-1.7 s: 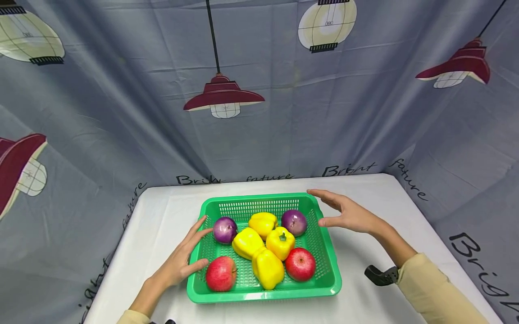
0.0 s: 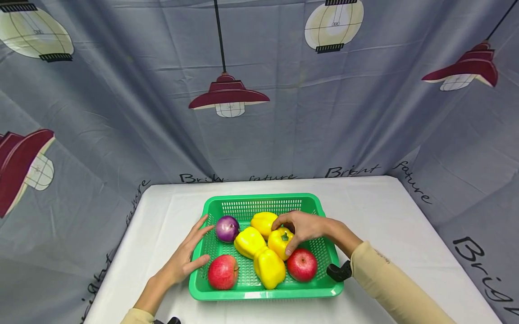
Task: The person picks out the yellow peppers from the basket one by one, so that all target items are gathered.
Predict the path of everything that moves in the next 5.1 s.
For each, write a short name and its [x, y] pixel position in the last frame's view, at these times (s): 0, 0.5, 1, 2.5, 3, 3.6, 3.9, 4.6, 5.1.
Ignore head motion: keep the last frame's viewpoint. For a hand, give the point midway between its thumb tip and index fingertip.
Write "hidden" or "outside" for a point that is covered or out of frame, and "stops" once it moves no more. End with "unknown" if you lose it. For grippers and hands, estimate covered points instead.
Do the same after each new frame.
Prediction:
yellow bell pepper: [281, 243] [279, 243] [279, 244] [289, 221] [297, 215] [318, 213] [331, 213] [352, 224] [349, 225]
right hand: [283, 244] [281, 246] [282, 246] [299, 216] [311, 209] [333, 210] [348, 210] [370, 221] [366, 223]

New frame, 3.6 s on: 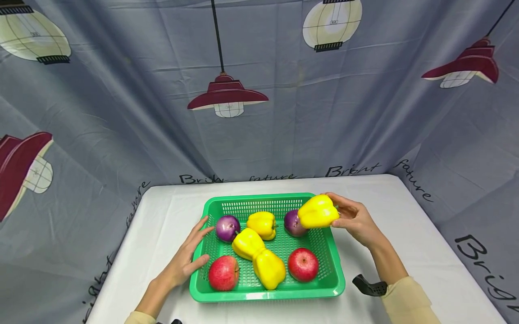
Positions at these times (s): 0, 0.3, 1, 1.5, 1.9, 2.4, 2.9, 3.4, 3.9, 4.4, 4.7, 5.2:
yellow bell pepper: [318, 212] [332, 212] [353, 223] [350, 224] stops
right hand: [333, 209] [348, 209] [371, 221] [367, 222] [367, 224] [368, 221] [367, 223] [366, 223] [374, 217] [373, 217] [369, 215] [349, 209]

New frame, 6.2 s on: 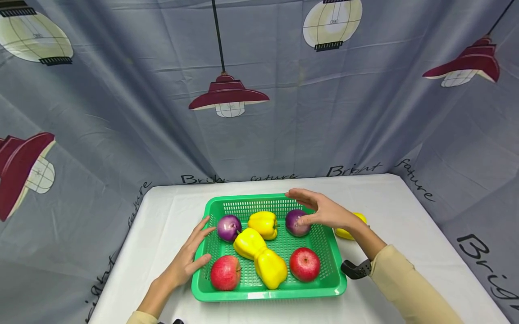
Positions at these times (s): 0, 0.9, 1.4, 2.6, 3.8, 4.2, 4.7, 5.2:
yellow bell pepper: [263, 225] [263, 225] [263, 225] [257, 225] [260, 225] [259, 222] [261, 217] [266, 215]
right hand: [297, 207] [274, 215] [270, 217] [261, 226] [264, 222] [265, 218] [266, 213] [271, 210]

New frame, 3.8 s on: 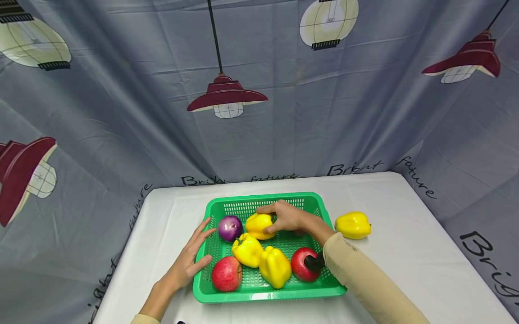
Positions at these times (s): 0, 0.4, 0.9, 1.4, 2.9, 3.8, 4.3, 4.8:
yellow bell pepper: [260, 226] [259, 222] [261, 218] [265, 215] [306, 232] [350, 240] [365, 246] [363, 258]
right hand: [265, 222] [265, 218] [266, 213] [272, 211] [314, 225] [361, 233] [376, 241] [373, 251]

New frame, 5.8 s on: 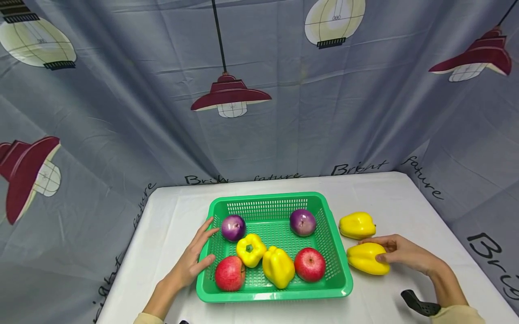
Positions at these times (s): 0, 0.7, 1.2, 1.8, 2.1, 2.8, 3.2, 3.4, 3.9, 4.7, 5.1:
right hand: [375, 251] [382, 247] [389, 248] [389, 240] [375, 240] [337, 248] [317, 253] [312, 253] [295, 248] [282, 254] [280, 259]

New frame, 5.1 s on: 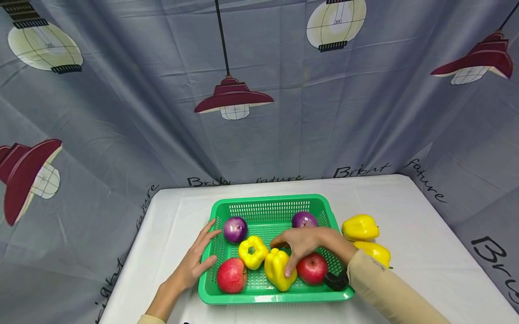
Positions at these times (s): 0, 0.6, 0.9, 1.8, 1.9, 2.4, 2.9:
yellow bell pepper: [280, 269] [279, 270] [280, 270] [285, 254] [287, 250] [293, 244] [308, 234]
right hand: [281, 261] [283, 265] [285, 271] [290, 254] [292, 250] [299, 242] [314, 232]

